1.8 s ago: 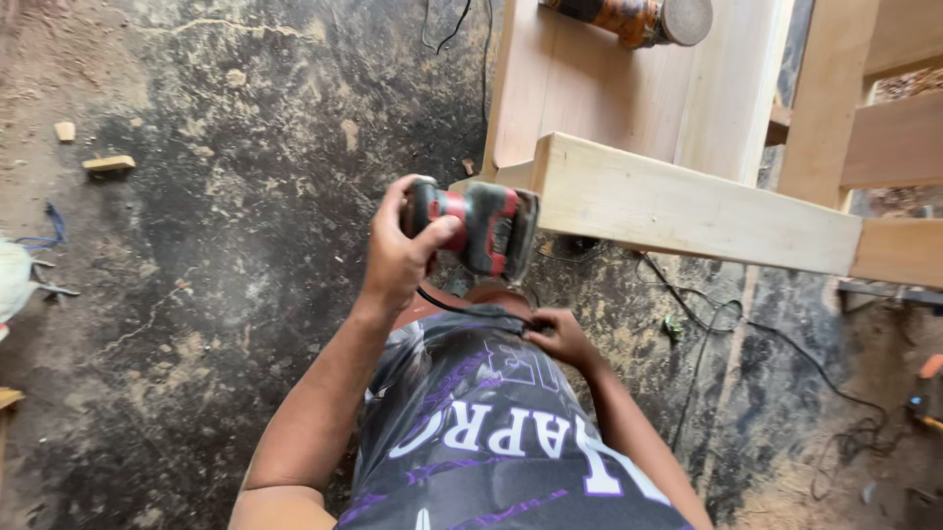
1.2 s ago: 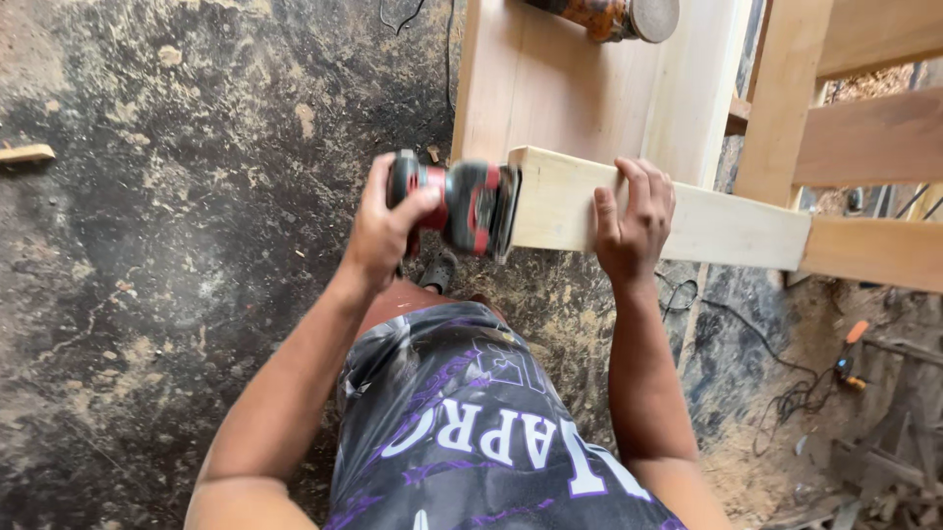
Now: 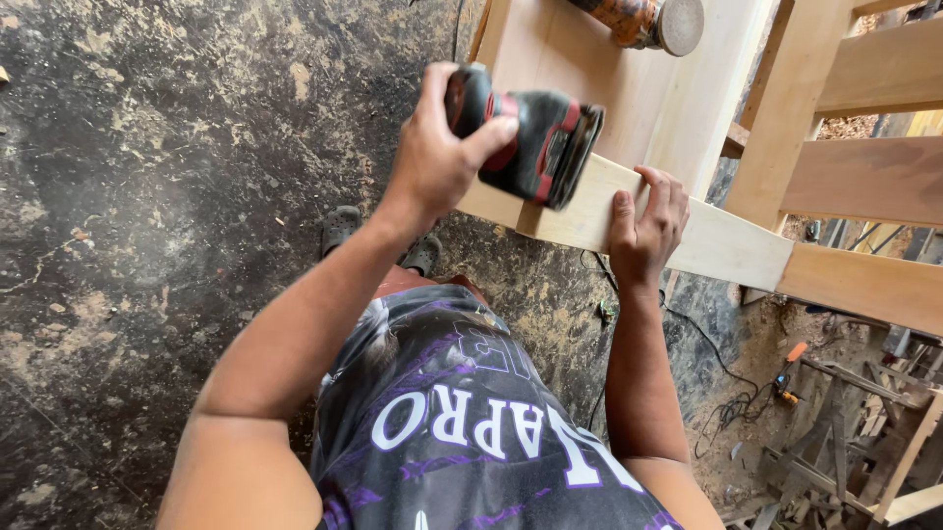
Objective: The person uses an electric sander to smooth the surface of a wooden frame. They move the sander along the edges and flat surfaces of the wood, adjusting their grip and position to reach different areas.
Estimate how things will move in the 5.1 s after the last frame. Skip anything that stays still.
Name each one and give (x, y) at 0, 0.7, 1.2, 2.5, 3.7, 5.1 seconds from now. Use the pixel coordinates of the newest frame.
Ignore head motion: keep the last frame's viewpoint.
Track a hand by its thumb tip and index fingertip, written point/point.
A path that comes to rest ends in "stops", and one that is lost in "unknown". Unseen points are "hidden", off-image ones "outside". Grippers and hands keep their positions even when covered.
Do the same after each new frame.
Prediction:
red and black electric sander: (522, 137) (485, 207) (480, 211) (515, 158) (526, 90) (467, 123)
left hand: (508, 125)/(470, 82) (475, 187)/(446, 155) (465, 194)/(439, 164) (496, 158)/(468, 110) (535, 66)/(528, 47) (451, 78)/(460, 105)
right hand: (622, 190)/(640, 172) (618, 188)/(637, 168) (619, 190)/(638, 169) (621, 203)/(639, 182) (612, 194)/(632, 174) (598, 191)/(622, 171)

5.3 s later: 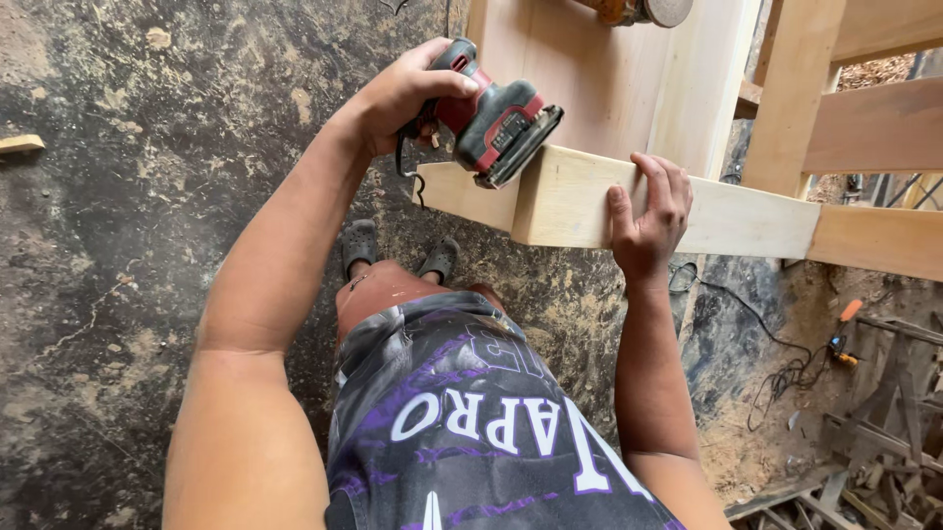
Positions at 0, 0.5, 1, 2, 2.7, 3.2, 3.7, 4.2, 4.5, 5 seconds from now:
red and black electric sander: (491, 115) (483, 182) (456, 210) (459, 223) (440, 205) (450, 211) (447, 226) (448, 208) (451, 198) (488, 243)
left hand: (467, 88)/(470, 68) (464, 184)/(445, 122) (445, 220)/(404, 177) (458, 233)/(411, 198) (433, 211)/(390, 163) (434, 224)/(395, 177) (432, 247)/(398, 208) (425, 225)/(407, 188) (433, 216)/(399, 161) (483, 274)/(446, 244)
right hand: (613, 184)/(636, 158) (617, 183)/(639, 159) (609, 170)/(633, 142) (588, 168)/(619, 132) (587, 168)/(618, 132) (591, 171)/(621, 136) (602, 163)/(629, 130) (609, 162)/(633, 134) (605, 164)/(631, 134) (643, 206)/(654, 189)

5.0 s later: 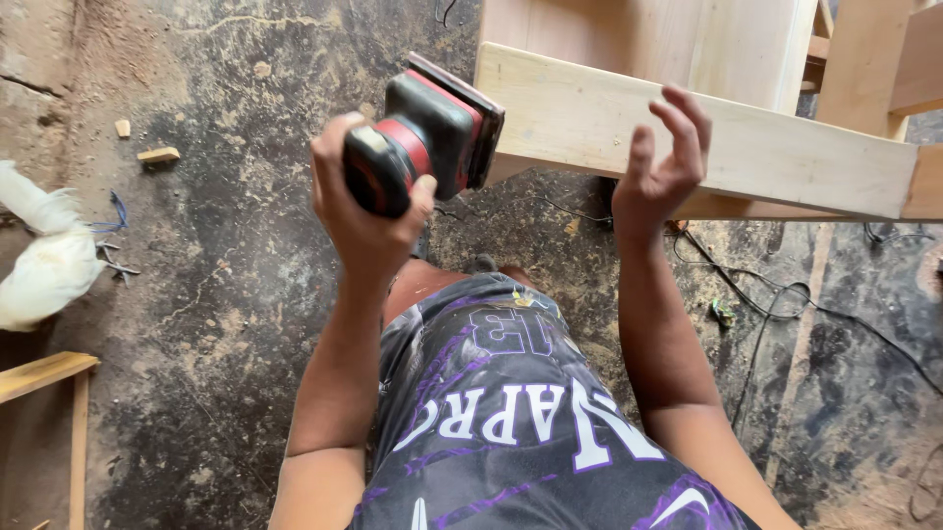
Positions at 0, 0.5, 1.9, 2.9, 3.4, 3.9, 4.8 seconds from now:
red and black electric sander: (423, 140) (643, 255) (597, 226) (498, 220) (541, 238) (496, 231) (507, 231)
left hand: (429, 181)/(368, 129) (656, 326)/(667, 271) (463, 338)/(516, 284) (443, 326)/(492, 275) (434, 333)/(490, 296) (434, 334)/(489, 296) (439, 338)/(487, 314)
right hand: (640, 132)/(652, 111) (659, 338)/(675, 277) (590, 264)/(639, 252) (459, 253)/(519, 247) (503, 263)/(565, 271) (454, 253)/(517, 261) (485, 267)/(542, 262)

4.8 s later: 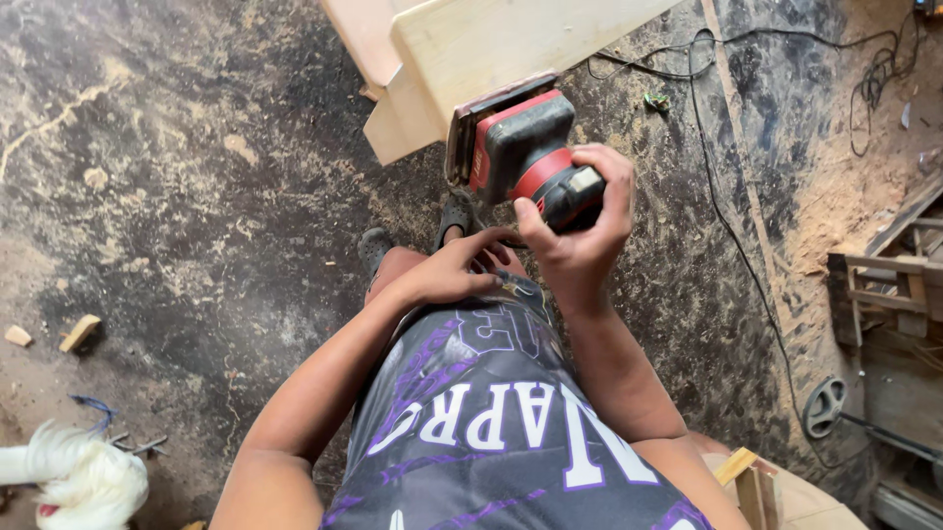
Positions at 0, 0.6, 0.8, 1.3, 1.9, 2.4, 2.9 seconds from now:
red and black electric sander: (525, 155) (671, 59) (720, 27) outside outside (598, 85) (518, 110)
left hand: (495, 285)/(515, 236) (556, 233)/(571, 190) (595, 200)/(609, 161) (637, 170)/(646, 133) (625, 185)/(632, 149) (555, 239)/(557, 214) (541, 220)/(531, 165)
right hand: (525, 198)/(576, 159) (680, 80)/(710, 59) (726, 43)/(754, 23) outside outside (598, 117)/(637, 63) (507, 172)/(538, 84)

